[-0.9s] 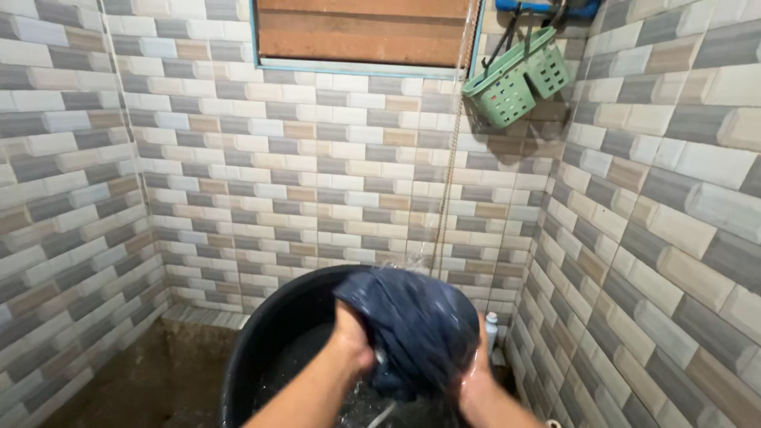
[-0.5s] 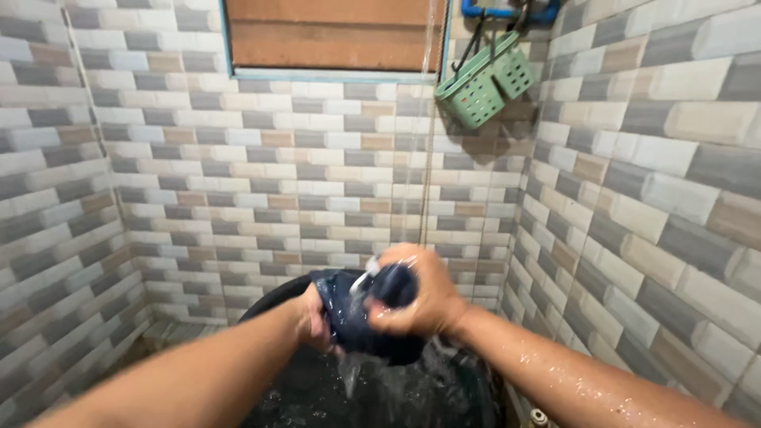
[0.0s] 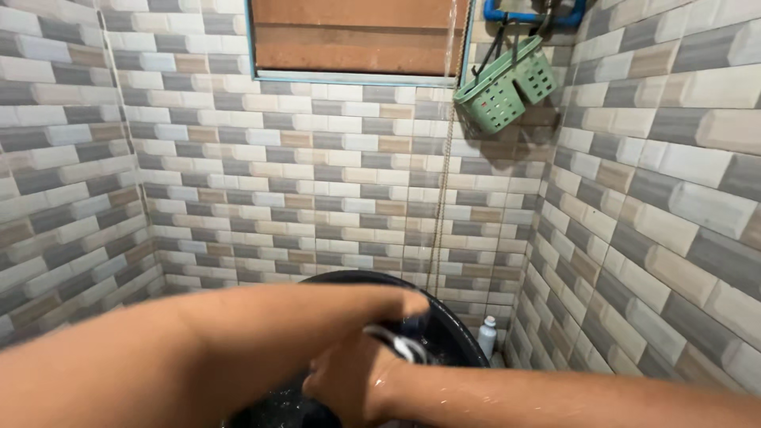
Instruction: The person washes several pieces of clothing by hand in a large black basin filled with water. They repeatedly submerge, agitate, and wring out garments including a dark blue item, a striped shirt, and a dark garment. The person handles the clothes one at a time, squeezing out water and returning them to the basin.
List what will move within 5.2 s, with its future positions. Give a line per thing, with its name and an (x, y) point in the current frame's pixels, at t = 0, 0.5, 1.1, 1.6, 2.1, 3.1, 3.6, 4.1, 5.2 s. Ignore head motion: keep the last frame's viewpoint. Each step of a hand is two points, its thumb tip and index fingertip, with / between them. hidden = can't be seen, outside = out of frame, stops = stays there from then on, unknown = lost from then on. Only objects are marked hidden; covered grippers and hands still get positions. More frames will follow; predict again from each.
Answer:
dark blue shorts with white drawstring: (408, 336) (352, 409) outside outside outside (378, 265) (410, 359) (354, 308) (362, 346)
left hand: (351, 282)/(359, 297) (307, 373)/(297, 381) outside outside outside (325, 240)/(351, 238) (429, 311)/(442, 315) (335, 272)/(362, 278) (379, 290)/(386, 302)
right hand: (347, 415)/(329, 391) (371, 384)/(395, 352) outside outside outside (446, 234)/(409, 245) (457, 315)/(405, 322) (368, 257)/(377, 259) (370, 394)/(382, 364)

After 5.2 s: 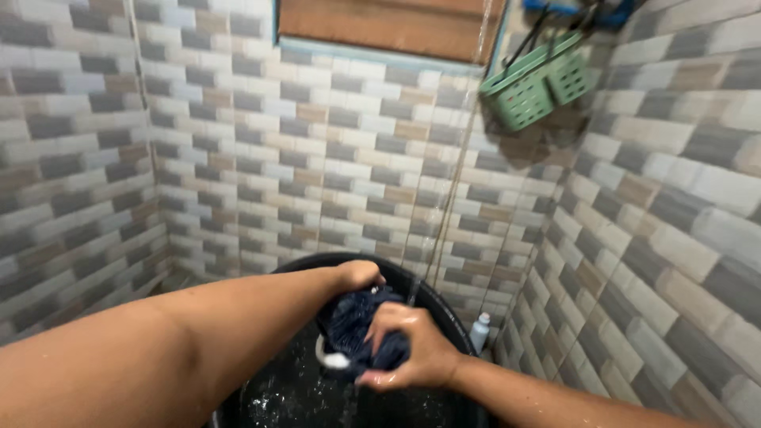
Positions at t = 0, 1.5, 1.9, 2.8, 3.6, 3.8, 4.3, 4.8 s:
dark blue shorts with white drawstring: (363, 331) outside (367, 406) (420, 277) (393, 290) (394, 295) (231, 355) outside
left hand: (385, 274)/(390, 287) outside (319, 395)/(352, 427) (422, 234)/(418, 218) (394, 265)/(421, 294) (391, 263)/(418, 282) (163, 335)/(205, 328) unknown
right hand: (368, 384)/(384, 354) outside (383, 384)/(382, 377) (440, 255)/(397, 258) (425, 207)/(387, 204) (448, 210)/(391, 205) (270, 269)/(244, 293) outside

